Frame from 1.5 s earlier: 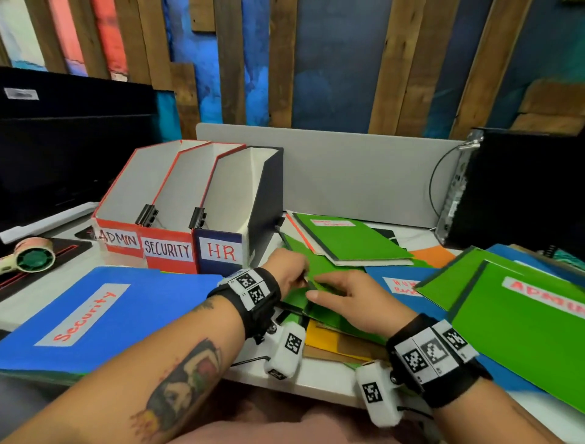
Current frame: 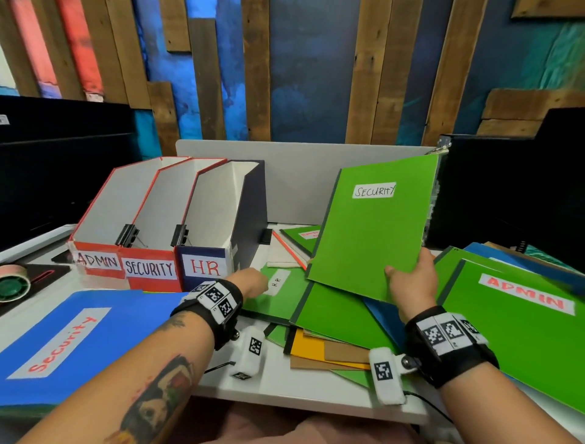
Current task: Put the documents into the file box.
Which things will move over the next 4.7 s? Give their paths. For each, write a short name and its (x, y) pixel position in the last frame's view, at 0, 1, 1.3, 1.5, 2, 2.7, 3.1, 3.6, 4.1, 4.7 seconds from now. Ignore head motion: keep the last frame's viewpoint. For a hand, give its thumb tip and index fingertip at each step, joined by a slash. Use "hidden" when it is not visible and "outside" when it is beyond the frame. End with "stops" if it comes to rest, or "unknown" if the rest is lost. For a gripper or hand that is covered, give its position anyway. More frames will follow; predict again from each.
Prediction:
green folder labeled SECURITY: (375, 224) (399, 191) (408, 190) (410, 184) (442, 171) (358, 175) (231, 183) (147, 333) (126, 357) (116, 334)
light green folder with small HR label: (279, 293) (287, 288) (289, 238) (280, 200) (309, 225) (334, 239) (347, 246) stops
left hand: (257, 271)/(256, 271) (295, 253)/(254, 204) (272, 222)/(264, 193) (247, 164)/(236, 132) (279, 217)/(261, 195) (317, 184)/(287, 167) (290, 164)/(262, 109) (211, 272)/(163, 246) (182, 345)/(139, 341) (287, 281)/(268, 286)
right hand: (390, 267)/(414, 249) (413, 252)/(422, 233) (416, 253)/(423, 233) (420, 251)/(425, 232) (436, 247)/(444, 226) (389, 242)/(401, 224) (321, 237)/(324, 209) (214, 281)/(197, 260) (204, 319)/(204, 302) (302, 309)/(308, 295)

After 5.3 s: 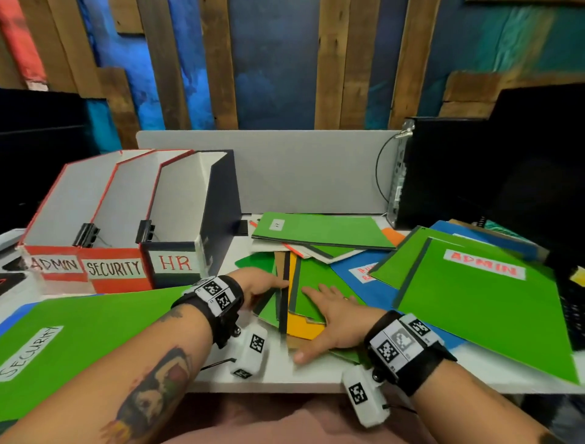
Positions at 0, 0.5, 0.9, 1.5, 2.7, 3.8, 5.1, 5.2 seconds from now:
light green folder with small HR label: (320, 231) (320, 231) (320, 231) (320, 231) (320, 231) (316, 224) (336, 177) (346, 201)
green folder labeled ADMIN in capitals: (484, 302) (484, 302) (484, 302) (484, 302) (481, 287) (479, 255) (489, 259) (489, 259)
blue folder labeled Human Resources: (375, 286) (375, 286) (359, 270) (332, 304) (366, 329) (366, 329) (334, 317) (337, 317)
green folder labeled Human Resources: (324, 293) (308, 294) (314, 291) (284, 317) (268, 327) stops
left hand: (293, 282)/(273, 294) (291, 297)/(264, 307) (287, 288)/(285, 292) (264, 306)/(257, 303) (437, 315)/(404, 259) (379, 234)/(373, 221) (301, 205)/(324, 192) (316, 212)/(344, 193)
right hand: (297, 360)/(304, 285) (283, 358)/(274, 297) (303, 290)/(325, 279) (306, 289)/(324, 275) (495, 298)/(530, 306) (479, 310)/(471, 282) (372, 306)/(386, 275) (365, 290)/(386, 259)

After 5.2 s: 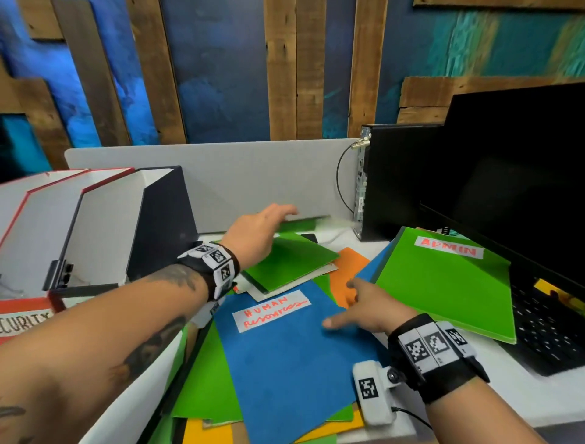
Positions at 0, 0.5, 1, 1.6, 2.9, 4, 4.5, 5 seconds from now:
light green folder with small HR label: (294, 224) (287, 253) (274, 266) (318, 266) stops
blue folder labeled Human Resources: (292, 357) (296, 358) (294, 361) (306, 329) (269, 266) (310, 275) stops
green folder labeled Human Resources: (210, 380) (210, 380) (210, 380) (210, 380) (277, 364) (299, 320) (424, 296) (418, 223)
left hand: (267, 235)/(295, 214) (244, 270)/(281, 238) (226, 288)/(250, 273) (359, 353)/(357, 293) (289, 319)/(303, 281) (330, 270)/(349, 254) (371, 262)/(416, 218) (319, 181)/(361, 127)
right hand: (322, 323)/(347, 281) (325, 304)/(349, 281) (343, 352)/(357, 322) (351, 268)/(345, 260) (313, 362)/(341, 310) (344, 327)/(342, 281) (369, 234)/(398, 221) (330, 301)/(367, 267)

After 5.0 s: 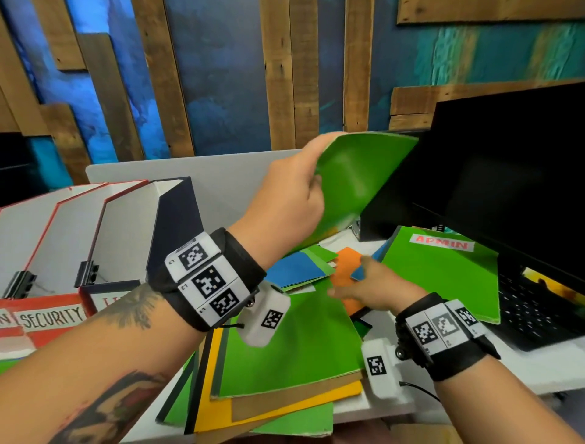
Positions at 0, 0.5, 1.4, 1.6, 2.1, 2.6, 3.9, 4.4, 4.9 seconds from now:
green folder labeled Human Resources: (352, 188) (261, 261) (262, 266) stops
green folder labeled admin in lowercase: (288, 346) (286, 344) (284, 309) (318, 273) (393, 265) (408, 285) (437, 293) stops
brown folder labeled SECURITY: (279, 401) (279, 401) (279, 401) (279, 401) (279, 401) (279, 401) (308, 355) (311, 369) (339, 366)
yellow folder labeled ADMIN: (216, 410) (216, 410) (216, 410) (216, 410) (216, 410) (216, 410) (216, 410) (216, 410) (249, 365)
left hand: (310, 179)/(342, 134) (291, 269)/(314, 249) (296, 282)/(284, 278) (334, 224)/(330, 256) (373, 284)/(394, 267) (391, 256)/(370, 251) (289, 327)/(263, 315) (301, 302)/(303, 304) (247, 314)/(228, 308)
right hand: (328, 288)/(361, 259) (335, 340)/(357, 323) (344, 264)/(342, 265) (400, 209)/(373, 234) (416, 212)/(438, 193) (381, 244)/(378, 264) (329, 323)/(338, 297) (258, 331)/(287, 278) (291, 289)/(292, 274)

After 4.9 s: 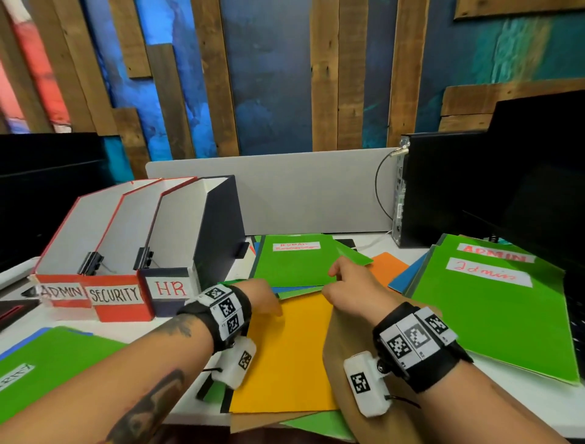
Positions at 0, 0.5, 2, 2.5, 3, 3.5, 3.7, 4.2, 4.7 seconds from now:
brown folder labeled SECURITY: (375, 371) (347, 362) (314, 363) (322, 382) (322, 382) (322, 382) (322, 382) (327, 377) (322, 375)
yellow folder labeled ADMIN: (285, 357) (271, 352) (203, 289) (258, 187) (329, 268) (420, 285) (434, 284) (500, 303) (499, 308)
left hand: (282, 309)/(264, 302) (266, 321)/(241, 318) (199, 210)/(206, 207) (202, 172)/(208, 162) (283, 237)/(282, 234) (356, 305)/(349, 277) (353, 297)/(358, 278) (366, 314)/(346, 304) (321, 318)/(294, 295)
right hand: (328, 289)/(329, 274) (291, 299)/(294, 283) (269, 309)/(276, 295) (342, 217)/(342, 228) (351, 260)/(388, 251) (460, 288)/(491, 276) (400, 294)/(448, 267) (416, 336)/(405, 296) (358, 354)/(372, 322)

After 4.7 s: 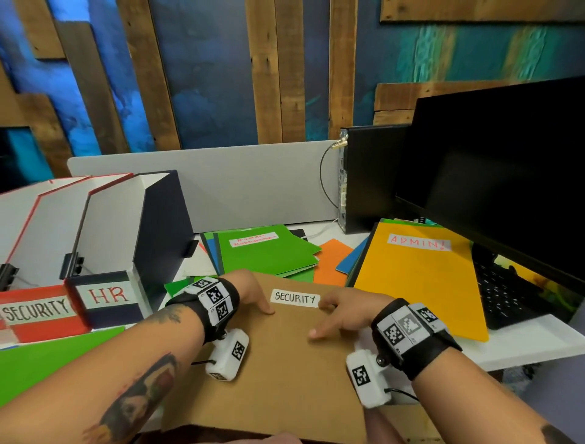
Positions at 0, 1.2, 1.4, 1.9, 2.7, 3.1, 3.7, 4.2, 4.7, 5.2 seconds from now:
green folder labeled SECURITY: (46, 362) (46, 362) (46, 362) (46, 362) outside outside outside outside stops
brown folder labeled SECURITY: (274, 357) (36, 355) (24, 375) (47, 355) (18, 360) outside outside outside outside outside
brown folder labeled SECURITY: (157, 340) (157, 340) (157, 340) (157, 340) (157, 340) (157, 340) (157, 340) (157, 340) (193, 351) (201, 326)
left hand: (274, 306)/(246, 287) outside outside outside outside outside outside (52, 363)/(35, 369) (191, 323)/(172, 335) (190, 318)/(184, 320)
right hand: (309, 334)/(321, 303) (149, 312)/(140, 310) (135, 322)/(135, 317) outside outside outside outside (37, 428)/(32, 404) (226, 359)/(236, 334) (203, 367)/(208, 340)

